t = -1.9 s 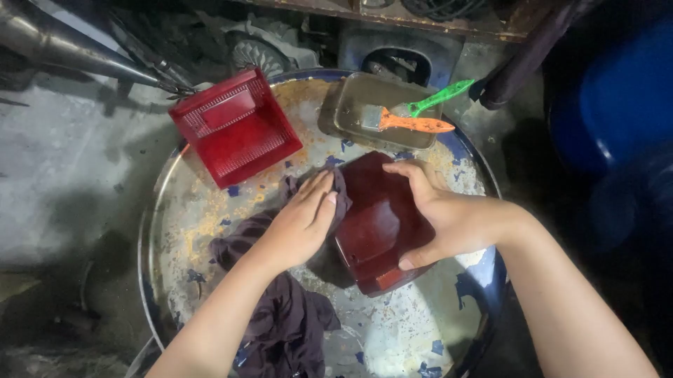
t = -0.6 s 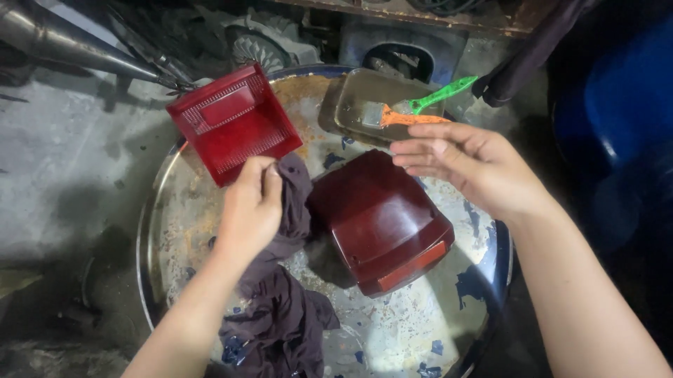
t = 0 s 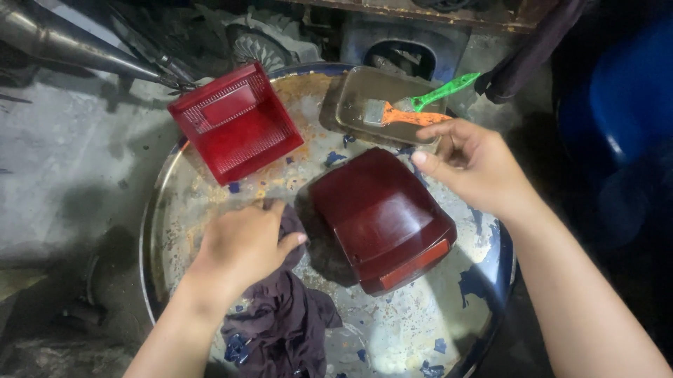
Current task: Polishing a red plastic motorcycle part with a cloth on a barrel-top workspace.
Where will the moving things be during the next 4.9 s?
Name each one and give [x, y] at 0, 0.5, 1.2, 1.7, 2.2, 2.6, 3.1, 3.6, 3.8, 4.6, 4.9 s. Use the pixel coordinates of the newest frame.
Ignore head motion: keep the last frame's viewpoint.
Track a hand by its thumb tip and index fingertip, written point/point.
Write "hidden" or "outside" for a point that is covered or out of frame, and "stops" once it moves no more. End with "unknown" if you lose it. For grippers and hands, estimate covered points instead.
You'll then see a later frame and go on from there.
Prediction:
dark purple cloth: [280, 299] [277, 304] [294, 297] [285, 289] [290, 302] [289, 298] [286, 292] [284, 308] [284, 310] [290, 323] [295, 322]
left hand: [299, 239]/[278, 211] [297, 261]/[306, 251] [352, 222]/[366, 199] [321, 199]/[326, 180] [350, 220]/[359, 219] [353, 217]/[352, 198] [320, 193]/[330, 179] [360, 233]/[365, 221] [360, 231]/[366, 220] [363, 230]/[368, 215] [363, 229]/[370, 199]
right hand: [419, 162]/[423, 136] [404, 174]/[406, 152] [401, 233]/[389, 158] [413, 270]/[376, 156] [410, 267]/[384, 154] [402, 272]/[371, 161] [398, 271]/[372, 160] [397, 271]/[380, 164] [401, 271]/[384, 173] [365, 276]/[389, 179] [365, 272]/[390, 187]

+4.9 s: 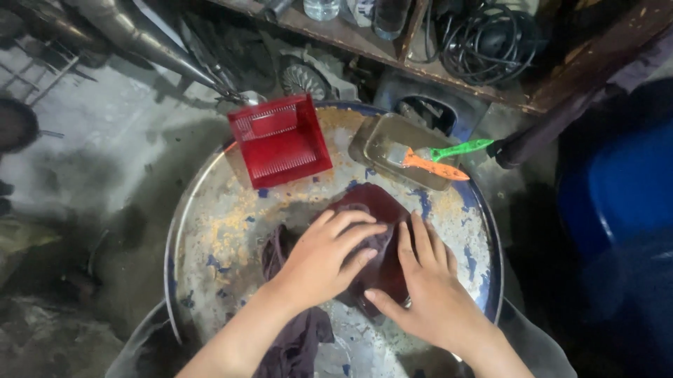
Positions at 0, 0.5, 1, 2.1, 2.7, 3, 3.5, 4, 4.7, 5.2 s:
dark purple cloth: [299, 320] [291, 300] [294, 300] [293, 291] [288, 301] [290, 295] [289, 301] [288, 303] [293, 311] [299, 317]
left hand: [372, 252]/[383, 228] [344, 225]/[351, 216] [350, 231]/[360, 215] [339, 224]/[343, 217] [357, 260]/[366, 247] [337, 224]/[337, 222] [350, 235]/[355, 230] [358, 254]/[364, 248] [364, 252]/[371, 244] [372, 269]/[377, 264]
right hand: [364, 291]/[400, 222] [354, 305]/[399, 221] [357, 306]/[403, 223] [354, 304]/[399, 223] [353, 326]/[409, 234] [357, 323]/[419, 234] [355, 317]/[402, 237] stops

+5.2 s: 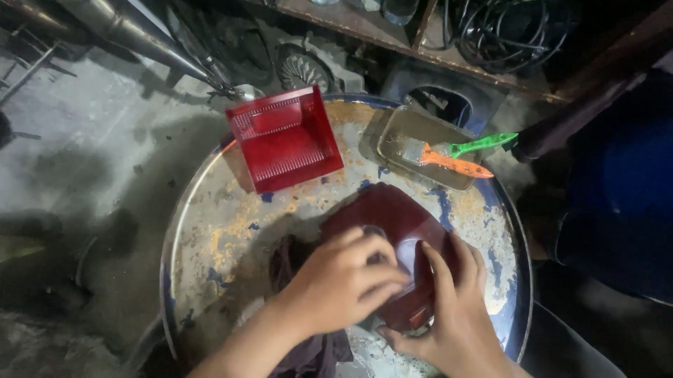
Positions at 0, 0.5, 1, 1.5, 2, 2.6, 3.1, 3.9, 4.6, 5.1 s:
dark purple cloth: [319, 344] [319, 347] [293, 274] [318, 338] [309, 325] [296, 278] [319, 329] [318, 323] [318, 330] [300, 270]
left hand: [399, 285]/[404, 279] [390, 273]/[399, 268] [415, 306]/[414, 290] [391, 253]/[390, 255] [379, 240]/[381, 237] [408, 299]/[416, 273] [342, 234]/[350, 219] [357, 221]/[359, 206] [374, 230]/[381, 207] [413, 296]/[430, 269]
right hand: [379, 334]/[424, 243] [379, 333]/[425, 246] [385, 330]/[437, 248] [379, 338]/[434, 248] [380, 338]/[433, 249] [392, 335]/[441, 251] [384, 341]/[436, 245] [380, 339]/[437, 248] [380, 335]/[435, 249] [387, 329]/[437, 255]

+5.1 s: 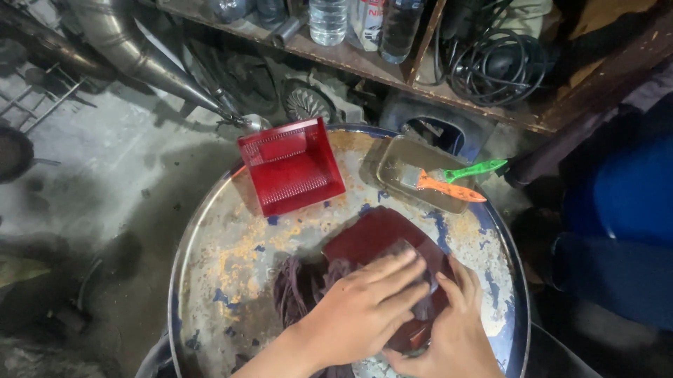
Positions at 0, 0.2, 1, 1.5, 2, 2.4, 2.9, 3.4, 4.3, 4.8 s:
dark purple cloth: [305, 288] [297, 290] [298, 289] [319, 341] [292, 287] stops
left hand: [412, 313]/[428, 287] [411, 313]/[426, 288] [418, 322]/[424, 280] [374, 248]/[375, 229] [402, 296]/[404, 250] [414, 313]/[417, 266] [391, 277]/[377, 236] [407, 326]/[422, 284] [380, 275]/[384, 242] [408, 317]/[415, 298]
right hand: [388, 349]/[435, 274] [386, 350]/[434, 267] [386, 349]/[435, 267] [379, 356]/[439, 266] [387, 354]/[442, 271] [394, 349]/[436, 361] [387, 357]/[439, 267] stops

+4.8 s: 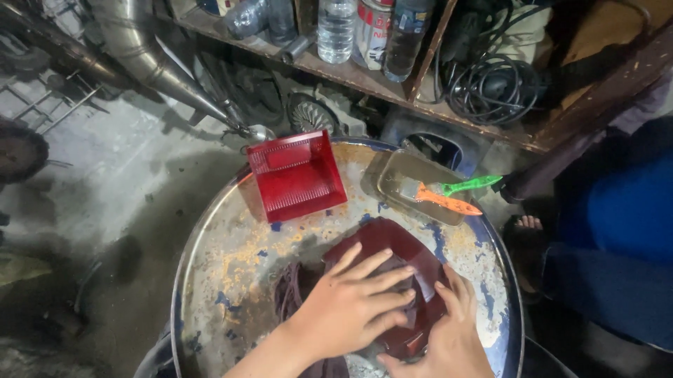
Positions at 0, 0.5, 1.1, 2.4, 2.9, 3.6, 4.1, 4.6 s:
dark purple cloth: [294, 292] [294, 290] [321, 348] [318, 341] [292, 294] [310, 354] [313, 350] [305, 334]
left hand: [404, 319]/[411, 302] [397, 312]/[414, 286] [370, 260]/[377, 242] [369, 259]/[373, 238] [407, 312]/[420, 292] [378, 312]/[397, 294] [339, 308]/[362, 308] [343, 299]/[356, 278]

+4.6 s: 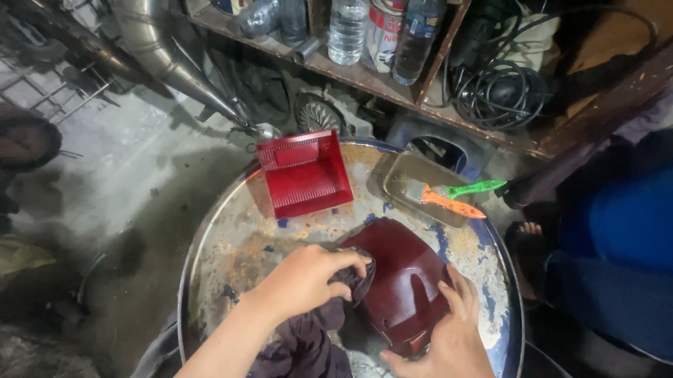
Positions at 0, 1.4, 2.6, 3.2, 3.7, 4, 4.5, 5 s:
dark red glossy plastic cover: [400, 286] [398, 285] [387, 274] [386, 272] [385, 273] [387, 273] [388, 273] [393, 276]
dark purple cloth: [310, 330] [311, 326] [294, 300] [298, 296] [297, 295] [298, 290] [301, 287] [315, 345]
left hand: [348, 296]/[361, 276] [355, 286]/[363, 270] [387, 312]/[408, 309] [397, 314]/[409, 289] [396, 311]/[406, 299] [397, 309]/[408, 298] [396, 306]/[408, 296] [391, 297]/[400, 288]
right hand: [379, 357]/[442, 277] [388, 325]/[438, 247] [389, 361]/[424, 250] [391, 363]/[421, 252] [388, 359]/[423, 255] [389, 364]/[424, 255] [382, 357]/[408, 247] [390, 361]/[408, 251]

